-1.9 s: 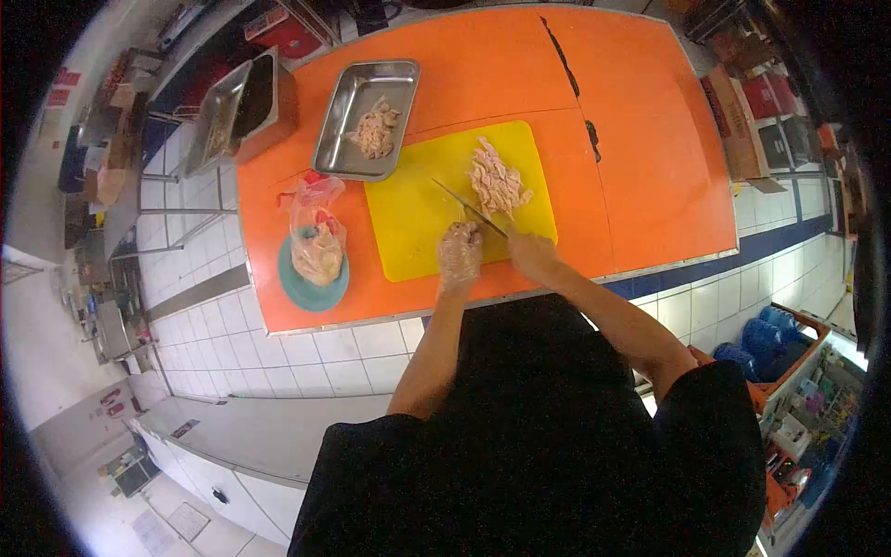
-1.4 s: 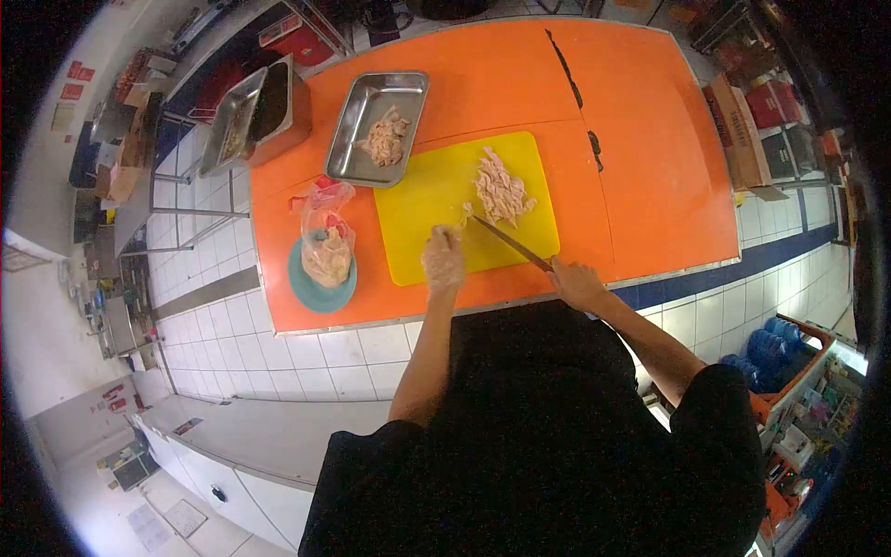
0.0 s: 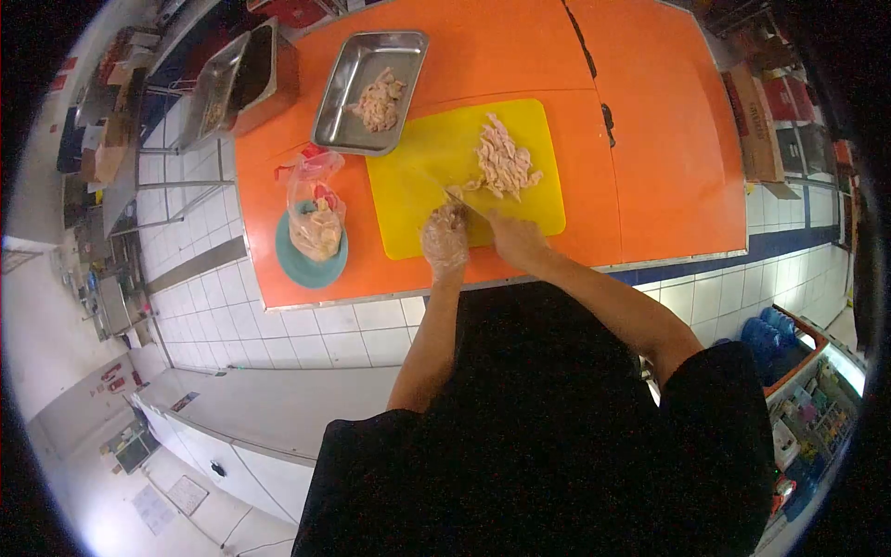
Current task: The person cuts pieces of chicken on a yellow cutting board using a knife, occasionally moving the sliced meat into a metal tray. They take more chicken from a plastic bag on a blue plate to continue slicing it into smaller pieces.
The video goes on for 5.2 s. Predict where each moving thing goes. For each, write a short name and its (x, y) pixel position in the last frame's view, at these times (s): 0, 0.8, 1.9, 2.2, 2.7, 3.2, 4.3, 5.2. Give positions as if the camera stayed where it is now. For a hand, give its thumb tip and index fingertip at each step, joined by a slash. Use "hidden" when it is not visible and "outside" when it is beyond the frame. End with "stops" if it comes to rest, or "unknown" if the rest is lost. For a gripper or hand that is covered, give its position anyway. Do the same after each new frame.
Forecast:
kitchen knife: (473, 209) (474, 206) (519, 211) (510, 226) (449, 184) (491, 211) (514, 209) (516, 220)
left hand: (458, 213)/(453, 206) (464, 213)/(459, 207) (477, 201)/(463, 204) (458, 201)/(452, 195) (474, 212)/(474, 200) (468, 209)/(462, 208) (472, 203)/(457, 209) (478, 203)/(471, 201)
right hand: (499, 228)/(500, 216) (504, 227)/(505, 214) (539, 231)/(548, 224) (534, 243)/(541, 235) (487, 202)/(486, 188) (521, 231)/(523, 219) (535, 226)/(542, 220) (543, 237)/(546, 223)

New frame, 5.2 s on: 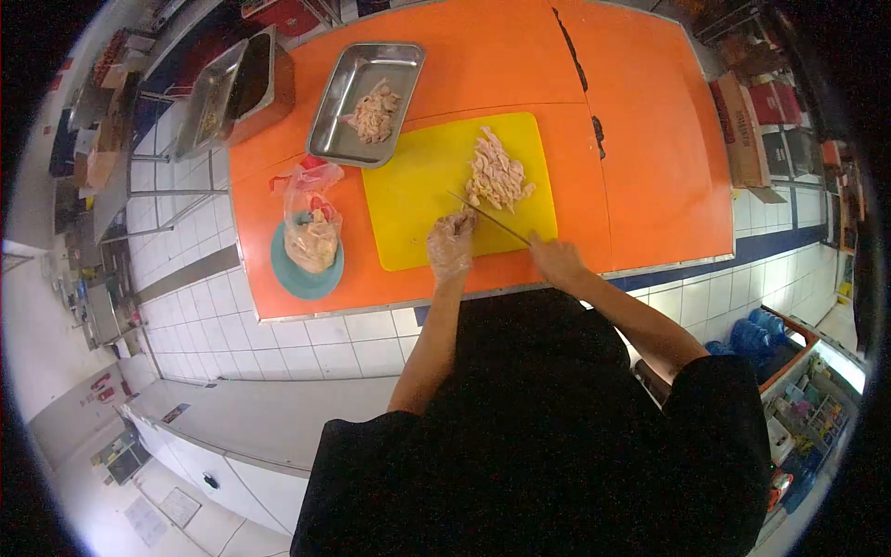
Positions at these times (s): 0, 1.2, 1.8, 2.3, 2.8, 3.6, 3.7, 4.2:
kitchen knife: (510, 231) (500, 234) (501, 217) (523, 209) (592, 223) (587, 213) stops
pile of sliced chicken strips: (497, 174) (497, 174) (497, 174) (497, 174) (501, 179) (450, 172) (423, 144) (374, 94)
left hand: (473, 215)/(466, 213) (461, 223)/(456, 221) (429, 240)/(421, 232) (473, 224)/(446, 190) (519, 178)/(509, 165) (451, 148)/(452, 157) (428, 119)/(432, 134) (394, 102)/(385, 105)
right hand: (536, 247)/(539, 234) (532, 250)/(532, 239) (525, 230)/(532, 222) (545, 235)/(552, 226) (592, 242)/(595, 246) (585, 230)/(587, 235) stops

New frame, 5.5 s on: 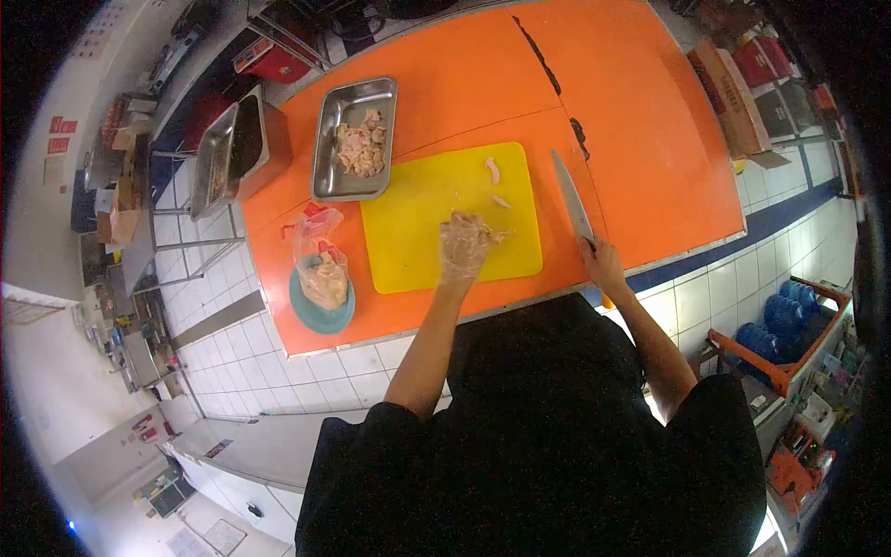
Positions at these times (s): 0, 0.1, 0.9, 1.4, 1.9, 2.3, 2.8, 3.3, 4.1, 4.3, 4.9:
small bunch of chicken scraps: (477, 230) (477, 225) (495, 218) (453, 194) (369, 147) hidden hidden hidden hidden hidden hidden
left hand: (486, 223)/(477, 217) (487, 218)/(481, 216) (506, 224)/(505, 219) (466, 193)/(467, 193) (403, 154)/(388, 132) (496, 233)/(502, 221) (485, 202)/(481, 200) (489, 218)/(489, 220) (320, 239)/(313, 232) (329, 264)/(322, 261) (326, 269)/(329, 275)

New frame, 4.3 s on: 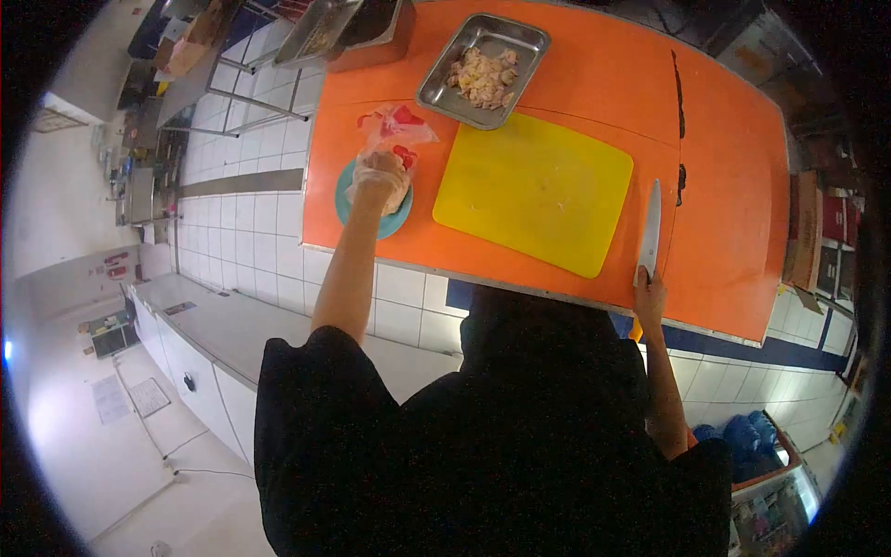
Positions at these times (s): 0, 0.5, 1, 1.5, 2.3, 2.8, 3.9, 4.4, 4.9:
kitchen knife: (649, 248) (651, 252) (649, 250) (588, 221) (586, 219) (589, 217) (599, 218) (595, 229) (570, 236)
clear and red plastic bag of chicken: (394, 156) (389, 171) (387, 167) (391, 175) (383, 174) (384, 170) (391, 172) stops
handful of raw chicken chunks: hidden hidden hidden hidden hidden (379, 178) (548, 175) stops
left hand: (402, 169)/(394, 163) (395, 173)/(393, 180) (407, 179)/(399, 172) (406, 179)/(403, 173) (397, 179)/(397, 173) (377, 155)/(378, 153) (512, 157)/(515, 153) (453, 177)/(444, 160) (414, 165)/(402, 160)
right hand: (642, 264)/(640, 271) (643, 267)/(644, 272) (642, 265)/(642, 271) (590, 241)/(592, 238) (589, 241)/(589, 235) (593, 240)/(594, 235) (603, 240)/(605, 240) (599, 248)/(603, 245) (584, 253)/(590, 252)

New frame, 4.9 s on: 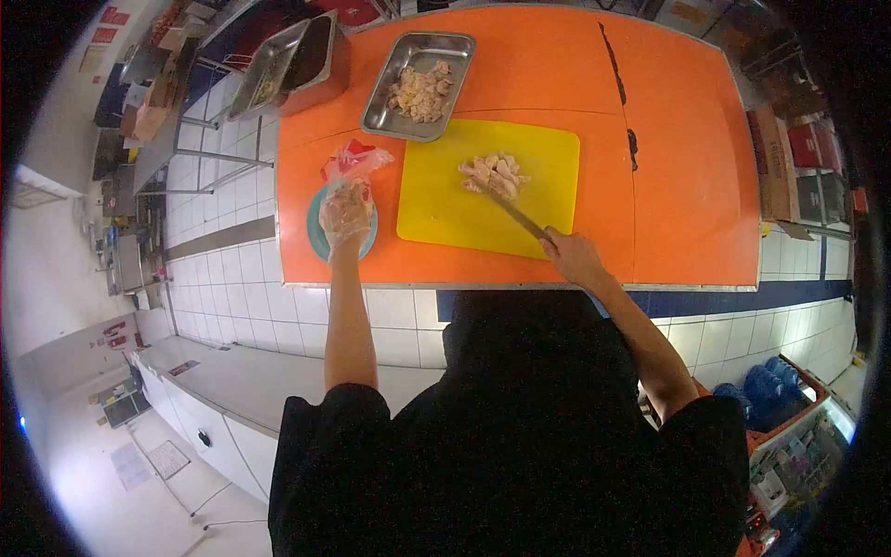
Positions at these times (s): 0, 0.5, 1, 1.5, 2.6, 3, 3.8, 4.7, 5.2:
kitchen knife: (528, 224) (533, 207) (520, 222) (510, 218) (460, 181) (517, 212) (490, 222) (513, 198) (498, 217)
raw chicken piece: hidden (480, 192) (463, 210) (467, 202) (464, 192) (459, 202) (462, 201) (453, 202) (455, 210)
left hand: (367, 189)/(356, 187) (467, 179)/(468, 178) (438, 222)/(429, 217) (472, 202)/(471, 192) (471, 200)/(469, 197) (461, 203)/(458, 199) (456, 208)/(455, 205) (462, 189)/(451, 197) (455, 211)/(448, 218)
right hand: (544, 238)/(551, 235) (550, 224)/(558, 222) (536, 238)/(543, 235) (531, 238)/(537, 234) (489, 203)/(492, 194) (530, 233)/(538, 227) (515, 240)/(518, 227) (528, 217)/(537, 212) (519, 233)/(523, 222)

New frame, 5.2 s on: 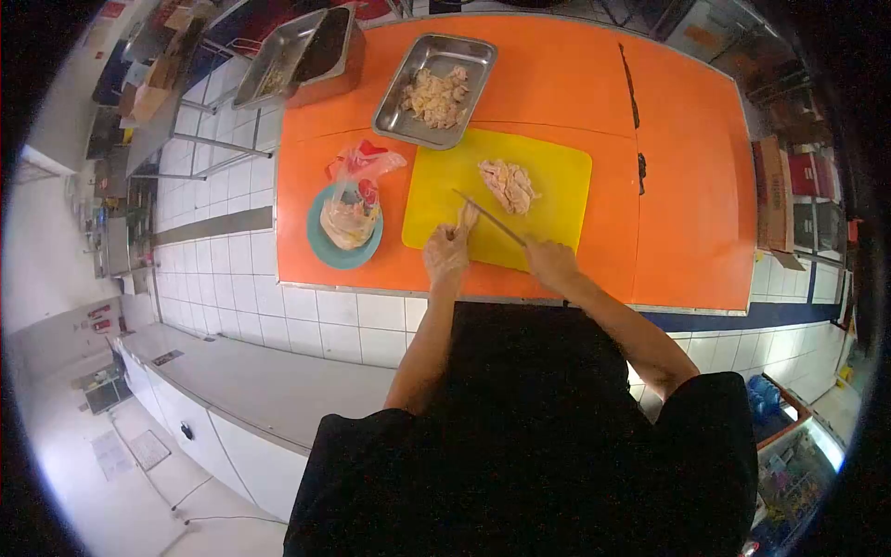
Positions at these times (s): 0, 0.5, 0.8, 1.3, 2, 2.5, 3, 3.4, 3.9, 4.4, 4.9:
kitchen knife: (507, 231) (465, 223) (491, 235) (466, 222) (565, 209) (568, 207) (567, 205) (567, 206) (567, 207) (515, 233) (510, 223)
raw chicken piece: (465, 221) (463, 217) (462, 220) (462, 230) (487, 204) (425, 124) hidden hidden hidden hidden hidden
small raw chicken piece: hidden hidden hidden hidden hidden hidden hidden hidden (474, 154) (431, 201) (475, 214)
left hand: (465, 223)/(457, 229) (462, 231)/(460, 228) (457, 227)/(456, 230) (465, 236)/(460, 235) (499, 203)/(491, 195) (445, 123)/(442, 117) (524, 187)/(524, 173) (515, 182)/(519, 170) (497, 143)/(506, 151) (435, 199)/(435, 208) (485, 209)/(468, 203)
right hand: (527, 249)/(531, 238) (487, 235)/(487, 223) (517, 250)/(518, 237) (489, 232)/(494, 224) (569, 230)/(574, 228) (571, 225)/(575, 228) (570, 226)/(574, 226) (570, 225)/(574, 225) (570, 225)/(575, 228) (537, 246)/(543, 238) (530, 236)/(538, 231)

